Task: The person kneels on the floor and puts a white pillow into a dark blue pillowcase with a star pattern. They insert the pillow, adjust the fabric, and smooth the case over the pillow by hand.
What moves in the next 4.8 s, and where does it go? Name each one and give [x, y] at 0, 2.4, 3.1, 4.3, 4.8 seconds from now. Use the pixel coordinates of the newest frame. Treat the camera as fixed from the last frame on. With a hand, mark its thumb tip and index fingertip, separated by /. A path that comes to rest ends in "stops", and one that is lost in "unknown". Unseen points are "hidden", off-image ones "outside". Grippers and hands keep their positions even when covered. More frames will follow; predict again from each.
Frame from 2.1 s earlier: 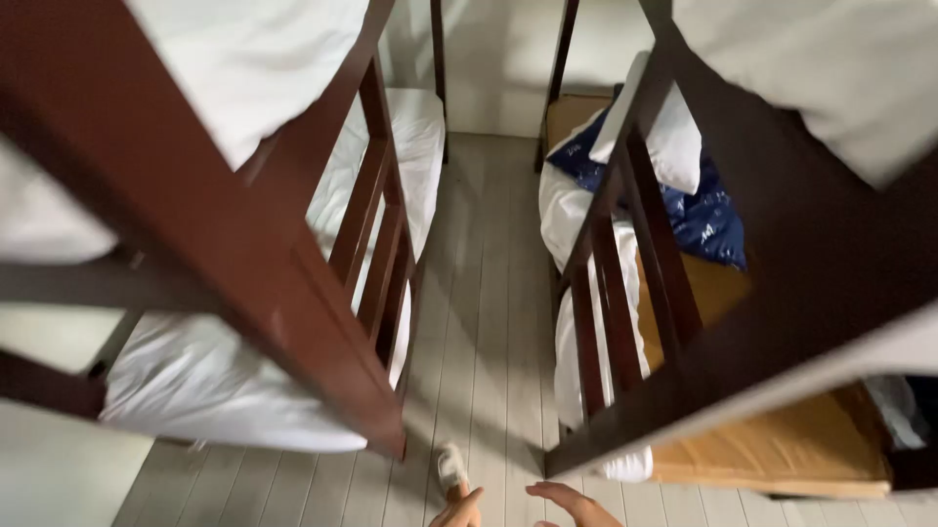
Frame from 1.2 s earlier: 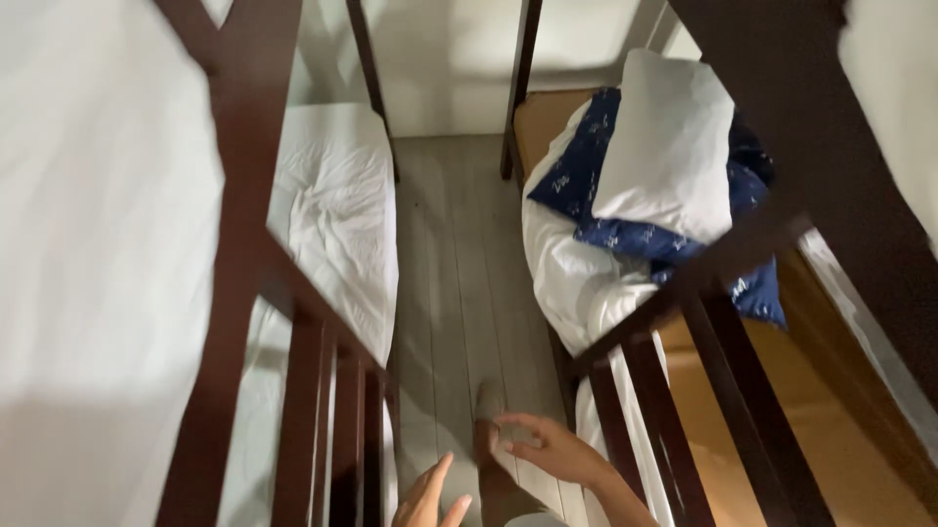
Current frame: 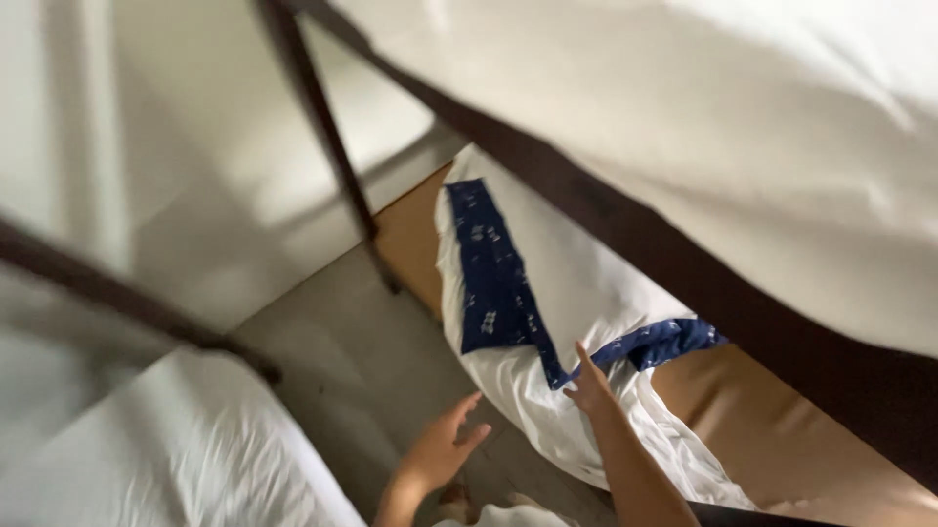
white zippered pillowcase: [575, 271] [561, 488] [542, 480] [584, 366] [605, 360]
left hand: [484, 431]/[478, 396] [450, 327]/[492, 333] [529, 322]/[535, 320] [542, 332]/[532, 317] [579, 312]/[564, 307]
right hand: [579, 344]/[579, 364] outside outside [512, 353]/[529, 369] [542, 308]/[582, 320]

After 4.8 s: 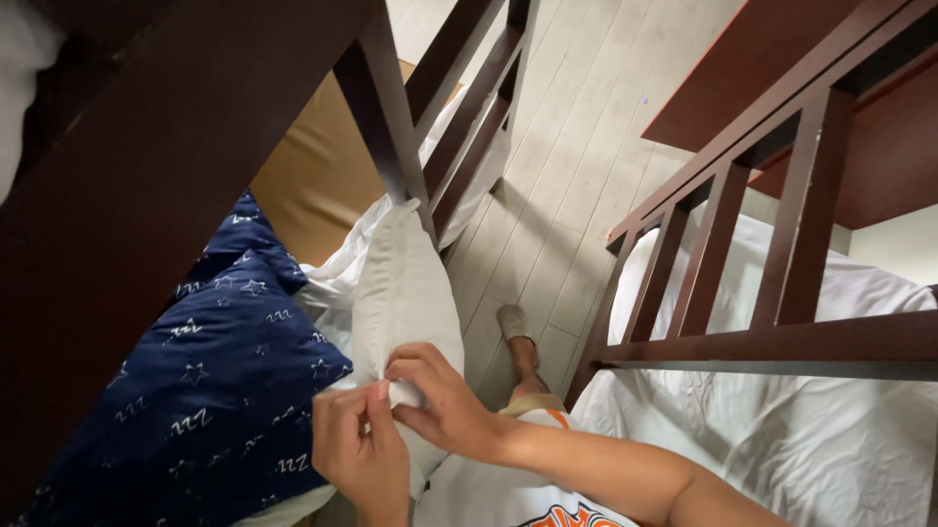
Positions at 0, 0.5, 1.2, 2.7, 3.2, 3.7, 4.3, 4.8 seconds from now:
white zippered pillowcase: [406, 322] [331, 308] [299, 370] [380, 426] [424, 420] [433, 409] [473, 400] [501, 399]
navy star-patterned pillow: hidden hidden hidden [467, 384] [450, 393] [444, 392] [438, 391] [463, 393]
left hand: [382, 382]/[384, 399] [373, 387]/[369, 407] [391, 416]/[381, 440] [428, 383]/[425, 410] [412, 398]/[408, 425] [437, 390]/[432, 410] [346, 407]/[348, 411] [413, 395]/[397, 386]
right hand: [395, 413]/[388, 375] [383, 388]/[365, 380] [402, 412]/[389, 419] [492, 416]/[481, 363] [492, 379]/[491, 367] [469, 410]/[463, 402] [498, 386]/[485, 375] [524, 398]/[523, 395]

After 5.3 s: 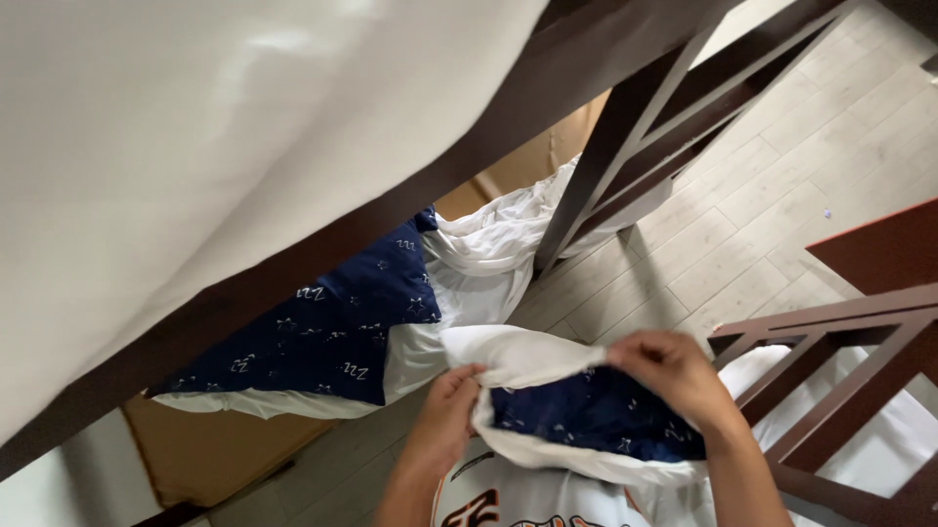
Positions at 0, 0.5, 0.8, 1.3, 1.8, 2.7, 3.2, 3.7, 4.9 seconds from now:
white zippered pillowcase: [535, 366] [464, 382] [473, 390] [473, 346] [479, 350] [487, 354] [491, 335] [470, 347] [500, 338]
navy star-patterned pillow: [586, 414] [549, 404] [547, 391] [539, 326] [553, 336] [470, 329] [466, 301] [480, 310] [577, 399]
left hand: [476, 384]/[487, 368] [479, 371]/[502, 366] [456, 353]/[465, 344] [544, 431]/[546, 406] [562, 474]/[575, 461] [530, 433]/[542, 420] [511, 376]/[511, 367] [533, 390]/[534, 384] [490, 361]/[479, 336]
right hand: [613, 359]/[609, 359] [542, 443]/[535, 385] [547, 372]/[556, 376] [587, 259]/[550, 274] [590, 242]/[571, 241] [565, 388]/[566, 382] [561, 402]/[576, 411] [586, 396]/[573, 376] [591, 389]/[564, 363]

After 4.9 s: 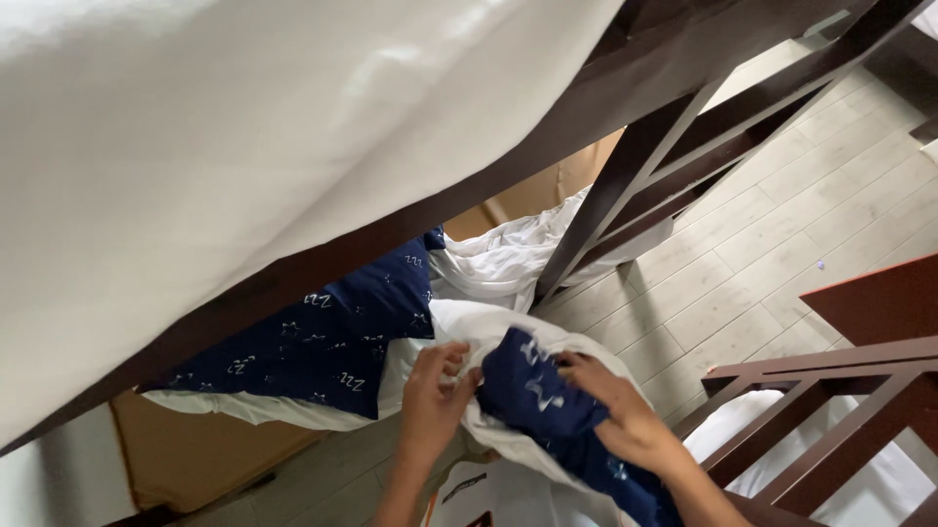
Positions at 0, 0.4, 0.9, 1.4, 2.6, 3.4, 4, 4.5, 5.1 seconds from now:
white zippered pillowcase: [491, 351] [503, 356] [517, 361] [518, 363] [442, 342] [510, 348] [504, 350] [487, 363] [527, 324]
navy star-patterned pillow: [564, 417] [569, 443] [548, 451] [547, 462] [567, 413] [598, 452] [587, 452] [607, 439] [644, 431]
left hand: [480, 374]/[470, 349] [468, 379]/[472, 371] [454, 359]/[453, 358] [523, 388]/[518, 384] [485, 358]/[490, 348] [514, 344]/[525, 342] [513, 355]/[519, 345] [486, 345]/[503, 349] [524, 422]/[533, 411]
right hand: [578, 408]/[553, 380] [593, 450]/[599, 448] [608, 486]/[566, 466] [557, 521]/[533, 497] [573, 338]/[569, 298] [576, 430]/[563, 410] [570, 456]/[547, 441] [616, 392]/[594, 373] [658, 367]/[667, 374]

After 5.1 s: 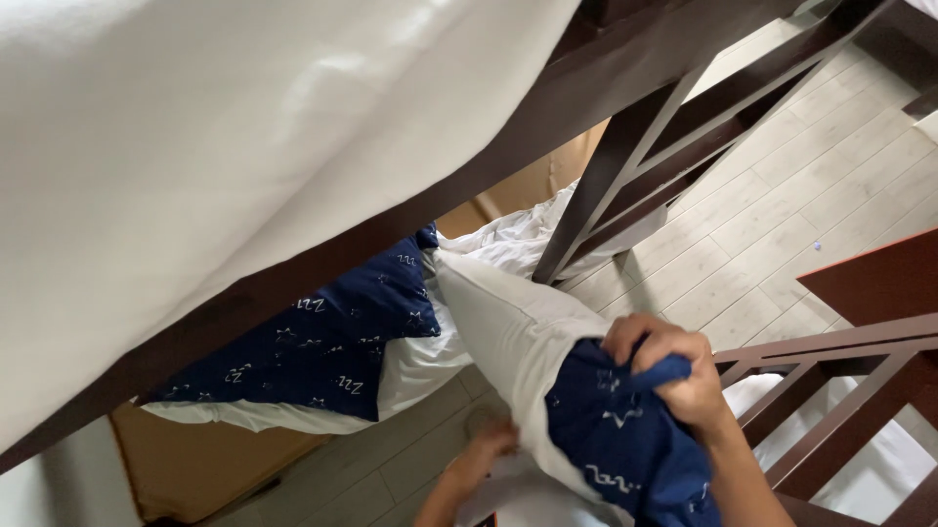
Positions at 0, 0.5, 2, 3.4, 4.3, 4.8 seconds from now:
white zippered pillowcase: [513, 337] [478, 367] [480, 355] [478, 369] [431, 413] [458, 405]
navy star-patterned pillow: [623, 439] [568, 458] [533, 447] [598, 385] [601, 394] [618, 425]
left hand: [516, 436]/[527, 424] [516, 388]/[506, 373] [477, 370]/[477, 350] [483, 404]/[487, 383] [455, 413]/[471, 421] [489, 401]/[477, 388]
right hand: [632, 374]/[640, 381] [582, 521]/[546, 508] [524, 422]/[512, 398] [663, 326]/[666, 306] [590, 409]/[544, 377] [548, 487]/[519, 469]

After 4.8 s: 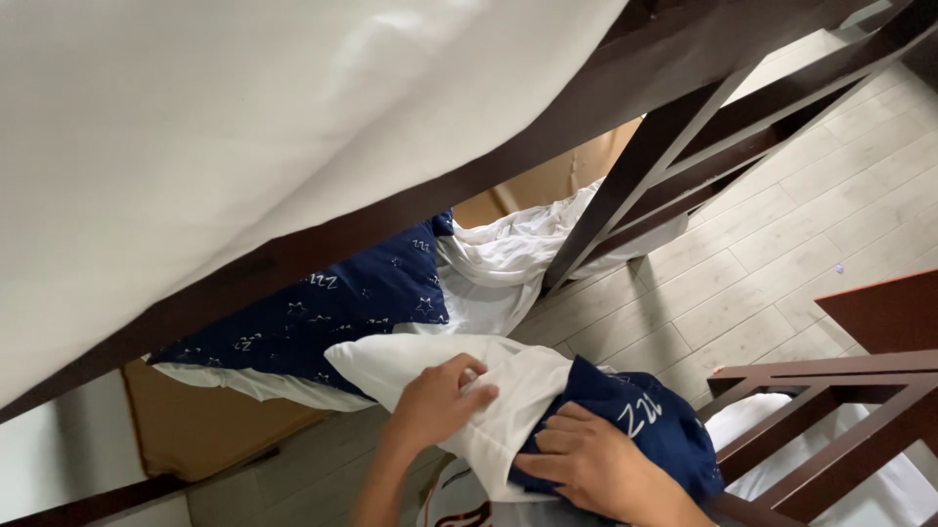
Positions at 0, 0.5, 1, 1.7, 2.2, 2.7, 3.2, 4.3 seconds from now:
white zippered pillowcase: [462, 392] [436, 381] [459, 379] [418, 381] [428, 399] [442, 355] [431, 348] [427, 361]
navy star-patterned pillow: [623, 432] [591, 430] [616, 449] [566, 368] [564, 408] [580, 397] [610, 367] [584, 429]
left hand: [493, 392]/[482, 377] [458, 348]/[435, 347] [543, 363]/[527, 347] [479, 405]/[463, 411] [416, 413]/[403, 416] [488, 322]/[491, 295] [476, 362]/[467, 342] [446, 396]/[425, 394]
right hand: [545, 485]/[518, 464] [533, 478]/[508, 464] [532, 494]/[506, 477] [570, 441]/[565, 419] [521, 356]/[549, 346] [496, 437]/[490, 422] [629, 428]/[616, 380] [506, 463]/[483, 436]

